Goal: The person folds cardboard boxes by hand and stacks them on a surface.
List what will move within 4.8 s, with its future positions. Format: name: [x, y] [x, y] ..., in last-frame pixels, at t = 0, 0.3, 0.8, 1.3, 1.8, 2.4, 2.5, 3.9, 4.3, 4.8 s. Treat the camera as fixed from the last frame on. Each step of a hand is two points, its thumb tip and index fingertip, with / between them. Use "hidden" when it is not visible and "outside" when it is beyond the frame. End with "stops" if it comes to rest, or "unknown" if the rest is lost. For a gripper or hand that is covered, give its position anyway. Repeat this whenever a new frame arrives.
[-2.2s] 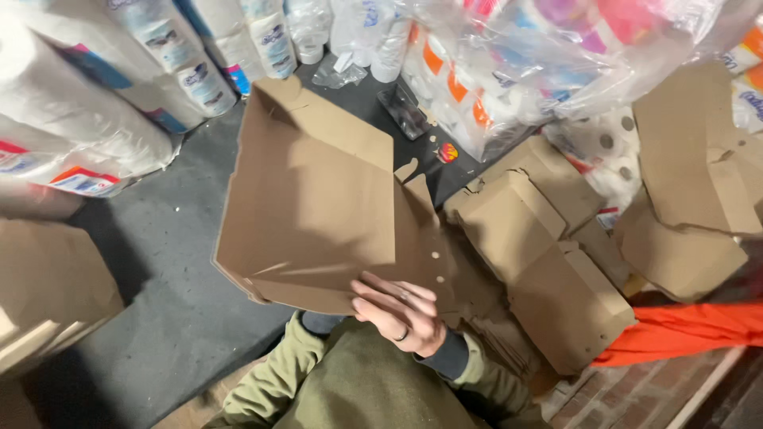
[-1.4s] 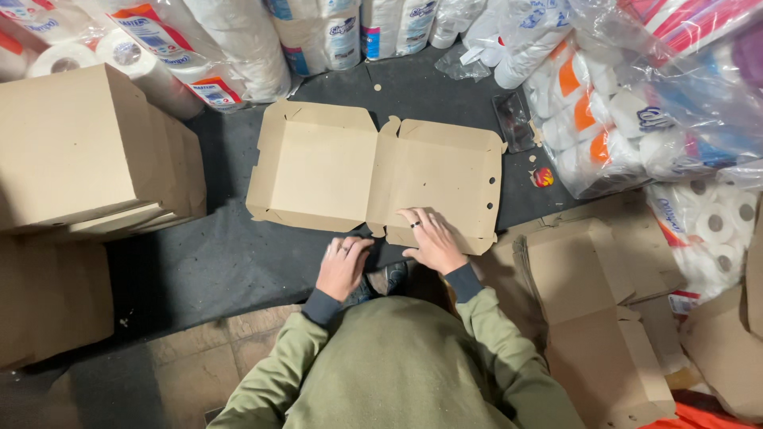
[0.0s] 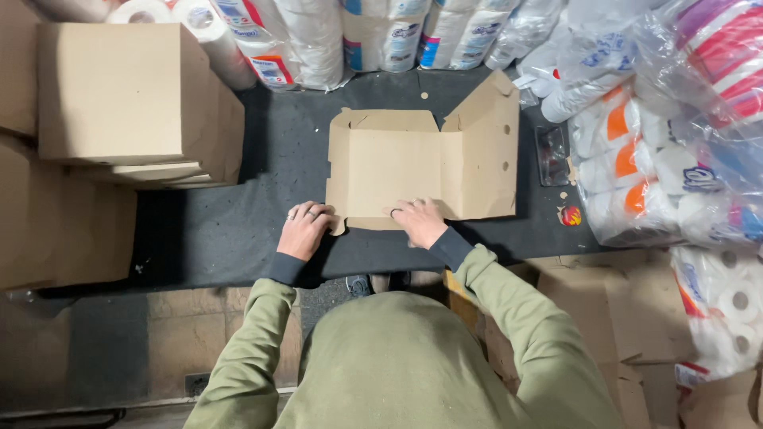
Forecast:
brown cardboard clamshell box: [435, 167] [432, 164] [438, 160] [446, 168] [433, 151] [430, 151] [435, 157] [434, 169] [433, 166] [434, 140]
left hand: [331, 228]/[332, 220] [340, 219]/[341, 217] [358, 212]/[354, 206] [374, 204]/[379, 201] [443, 235]/[437, 223] [438, 237]/[442, 223] [410, 224]/[418, 204] [367, 216]/[371, 204] [366, 234]/[367, 229] [419, 249]/[418, 248]
right hand: [407, 230]/[401, 217] [385, 218]/[389, 221] [391, 223]/[391, 228] [477, 232]/[476, 230] [453, 272]/[459, 267] [466, 253]/[471, 253] [486, 265]/[490, 255] [417, 214]/[418, 216] [432, 230]/[451, 236] [477, 163]/[500, 147]

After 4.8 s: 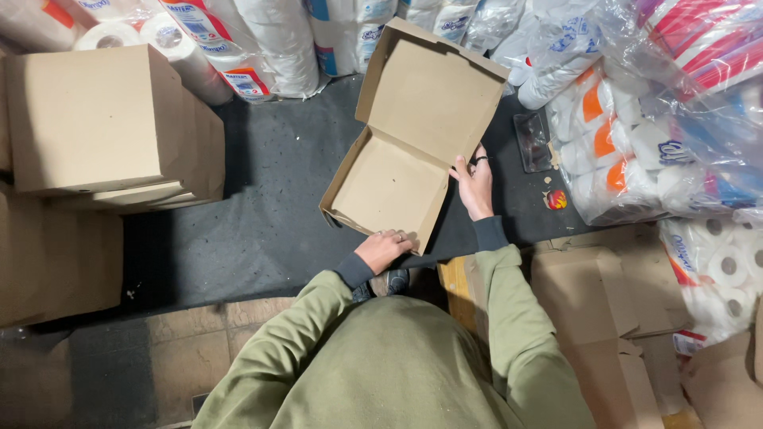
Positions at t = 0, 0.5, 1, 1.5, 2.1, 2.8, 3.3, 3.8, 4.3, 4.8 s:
brown cardboard clamshell box: [411, 141] [408, 131] [409, 133] [410, 130] [410, 131] [411, 132] [419, 137] [403, 195] [396, 195] [194, 149]
left hand: [409, 250]/[407, 248] [400, 240]/[401, 225] [324, 233]/[325, 210] [324, 206]/[320, 204] [330, 208]/[326, 204] [341, 217]/[337, 215] [353, 234]/[352, 233] [335, 199]/[350, 209] [345, 227]/[333, 208] [184, 217]/[170, 213]
right hand: [455, 160]/[476, 141] [419, 246]/[423, 230] [409, 236]/[406, 229] [411, 242]/[413, 229] [412, 242]/[413, 228] [416, 239]/[422, 208] [462, 146]/[474, 132] [476, 208]/[465, 208] [418, 235]/[430, 217] [372, 250]/[369, 216]

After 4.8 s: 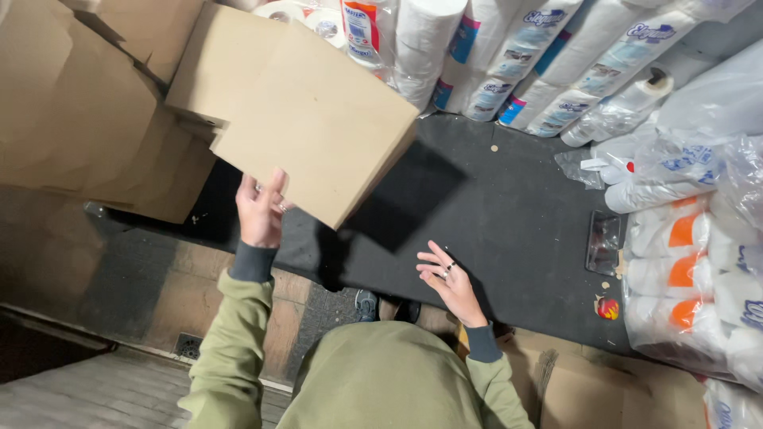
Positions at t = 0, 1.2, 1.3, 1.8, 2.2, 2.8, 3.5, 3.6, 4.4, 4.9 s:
flat brown cardboard box blank: [590, 399] [590, 399] [590, 399] [590, 399] [590, 399] [590, 399] outside outside outside outside
left hand: [282, 175]/[270, 167] [445, 322]/[451, 314] [445, 321]/[450, 314] [443, 322]/[450, 316] [443, 323]/[449, 316] [442, 322]/[448, 316] [442, 322]/[448, 315] [442, 323]/[447, 315] [506, 399]/[513, 393] [479, 375]/[486, 370]
right hand: [424, 274]/[432, 243] [549, 404]/[570, 418] [545, 406]/[568, 415] [550, 409]/[560, 413] [548, 384]/[557, 391] [554, 391]/[558, 394] [559, 385]/[554, 387] [566, 392]/[561, 392] outside outside

